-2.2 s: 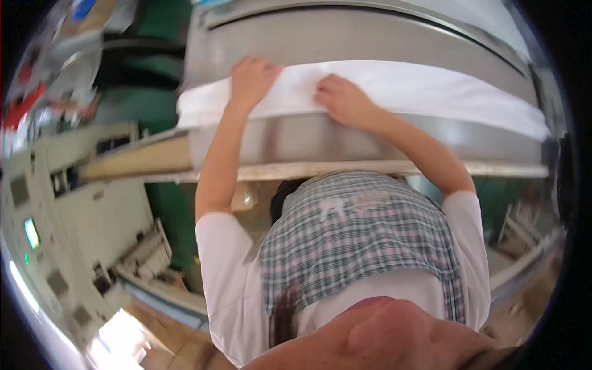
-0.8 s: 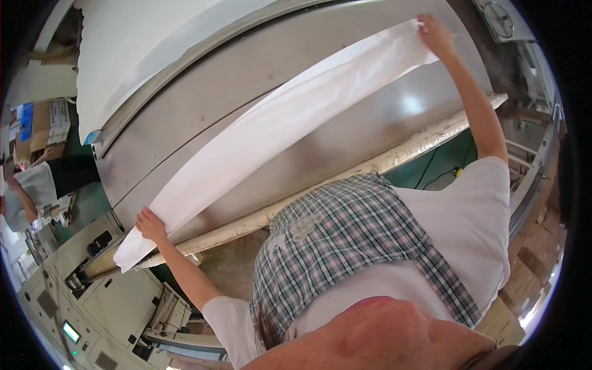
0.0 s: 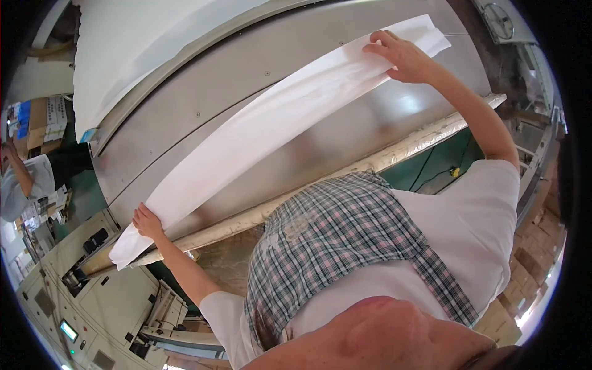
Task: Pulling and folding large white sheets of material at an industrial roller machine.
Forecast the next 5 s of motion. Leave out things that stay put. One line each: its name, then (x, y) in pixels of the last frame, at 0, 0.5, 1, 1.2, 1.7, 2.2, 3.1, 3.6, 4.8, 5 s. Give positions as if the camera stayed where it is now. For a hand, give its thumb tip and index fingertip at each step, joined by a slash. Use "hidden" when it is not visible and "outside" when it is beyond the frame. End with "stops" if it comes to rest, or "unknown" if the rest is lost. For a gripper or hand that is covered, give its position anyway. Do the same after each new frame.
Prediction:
folded white sheet stack: (268, 122) (276, 117) (291, 107) (299, 107) (352, 67) (300, 83) (281, 111) (178, 196) (104, 278) (98, 275)
left hand: (143, 204)/(138, 205) (142, 204)/(138, 205) (141, 185)/(133, 183) (267, 99)/(266, 94) (379, 66)/(387, 60) (321, 110)/(323, 89) (151, 199)/(142, 197) (150, 210)/(139, 212) (167, 217)/(155, 207) (170, 225)/(163, 216)
right hand: (392, 68)/(369, 51) (434, 34)/(435, 27) (434, 54)/(424, 60) (431, 53)/(425, 54) (425, 29)/(425, 28) (419, 34)/(419, 34) (433, 26)/(429, 23) (415, 34)/(409, 25) (188, 202)/(182, 192) (176, 176)/(173, 167)

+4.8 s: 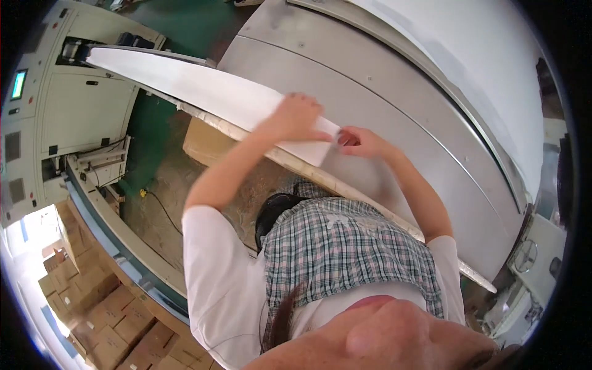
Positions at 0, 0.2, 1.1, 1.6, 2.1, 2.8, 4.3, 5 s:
folded white sheet stack: (199, 87) (155, 69) outside outside outside outside hidden hidden
folded white sheet stack: hidden hidden (420, 32) (419, 31) (421, 35) (420, 50) (498, 109) (435, 192)
left hand: (330, 140)/(323, 117) (295, 139)/(288, 122) outside outside (383, 24)/(388, 3) (358, 19)/outside outside (257, 94)/(260, 74)
right hand: (344, 151)/(338, 134) (355, 122)/(356, 112) (414, 121)/(415, 125) (413, 116)/(415, 120) (417, 111)/(418, 113) (449, 51)/(454, 55) (533, 202)/(541, 197) (492, 261)/(500, 252)

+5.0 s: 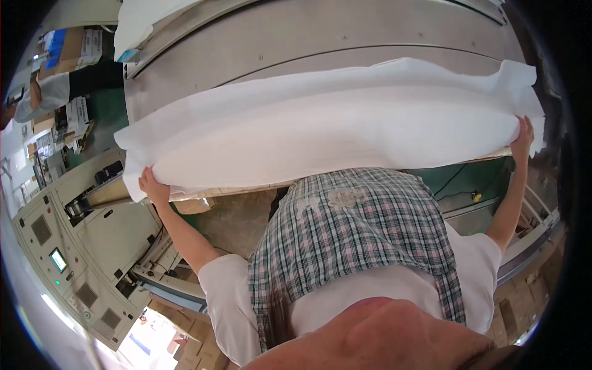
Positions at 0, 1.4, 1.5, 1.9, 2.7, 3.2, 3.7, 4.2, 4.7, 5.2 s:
folded white sheet stack: (328, 129) (267, 102) (254, 107) (233, 112) (210, 122) (209, 126) (257, 107) (273, 120) (337, 94) (336, 93)
left hand: (162, 175)/(151, 165) (213, 140)/(213, 133) (196, 142)/(195, 135) (139, 153)/(135, 151) (130, 165)/(128, 164) (142, 141)/(138, 137) (150, 127)/(151, 128) (136, 165)/(137, 166) (193, 130)/(187, 125) (191, 132)/(185, 130)
right hand: (519, 130)/(520, 113) (429, 67)/(424, 58) (390, 76)/(384, 67) (252, 118)/(246, 109) (194, 166)/(176, 160) (200, 168)/(182, 159) (201, 163)/(188, 150) (435, 72)/(442, 67) (504, 73)/(510, 78) (504, 65)/(507, 62)

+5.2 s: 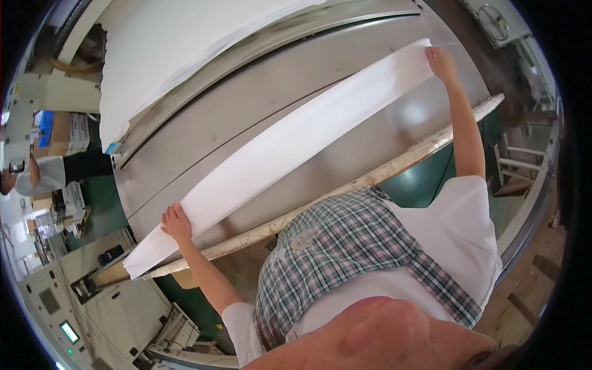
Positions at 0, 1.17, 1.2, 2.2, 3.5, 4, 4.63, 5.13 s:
folded white sheet stack: (282, 146) (172, 249) (169, 250) (78, 266) (78, 266) (78, 266) (78, 266) hidden
folded white sheet stack: hidden hidden hidden hidden (165, 79) (153, 91) (175, 86) (231, 49)
left hand: (178, 206)/(173, 205) (184, 233)/(178, 232) (184, 234)/(178, 231) (82, 270)/(83, 274) (110, 136)/(114, 135) (150, 120)/(141, 100) (148, 134)/(137, 114) (133, 150)/(127, 131)
right hand: (427, 50)/(430, 45) (280, 174)/(272, 164) (272, 179)/(264, 169) (233, 117)/(235, 115) (231, 120)/(231, 119) (228, 118)/(229, 115) (166, 83)/(177, 69) (325, 18)/outside

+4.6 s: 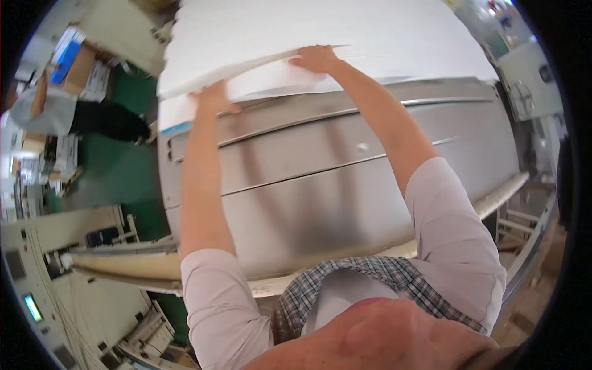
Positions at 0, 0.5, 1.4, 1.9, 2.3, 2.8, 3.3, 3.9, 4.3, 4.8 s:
folded white sheet stack: (305, 74) (370, 67) (386, 58) (405, 127) (398, 181) (379, 159) (363, 156) (336, 160) (316, 165) (304, 171)
left hand: (235, 113)/(222, 82) (202, 126)/(196, 98) (169, 108)/(161, 89) (202, 176)/(192, 159) (222, 240)/(217, 224) (206, 207)/(210, 193) (275, 180)/(276, 171) (325, 196)/(320, 183) (279, 200)/(270, 187) (200, 190)/(195, 185)
right hand: (290, 63)/(301, 55) (442, 79)/(427, 52) (480, 64)/(482, 52) (489, 110)/(489, 100) (486, 152)/(485, 140) (481, 125)/(469, 119) (455, 102)/(451, 100) (297, 161)/(297, 152) (294, 186)/(293, 184) (277, 200)/(272, 201)

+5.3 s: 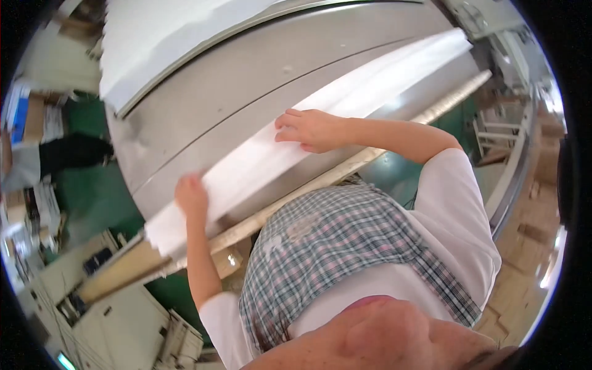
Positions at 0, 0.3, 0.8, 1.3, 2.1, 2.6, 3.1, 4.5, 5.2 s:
folded white sheet stack: (305, 122) (318, 119) (373, 80) (366, 88) (239, 186) (170, 236) (63, 280) stops
folded white sheet stack: hidden hidden hidden hidden hidden hidden hidden (218, 22) (233, 15)
left hand: (193, 178)/(193, 182) (166, 208)/(164, 213) (236, 149)/(223, 153) (246, 150)/(227, 151) (258, 183)/(247, 180) (272, 191)/(267, 185) (120, 99)/(118, 98) (155, 44)/(148, 45) (176, 60)/(161, 44)
right hand: (304, 143)/(281, 139) (381, 86)/(371, 72) (456, 42)/(456, 42) (435, 25)/(435, 26) (386, 87)/(373, 79) (295, 118)/(289, 114) (299, 62)/(305, 64) (303, 68)/(309, 71) (196, 17)/(202, 11)

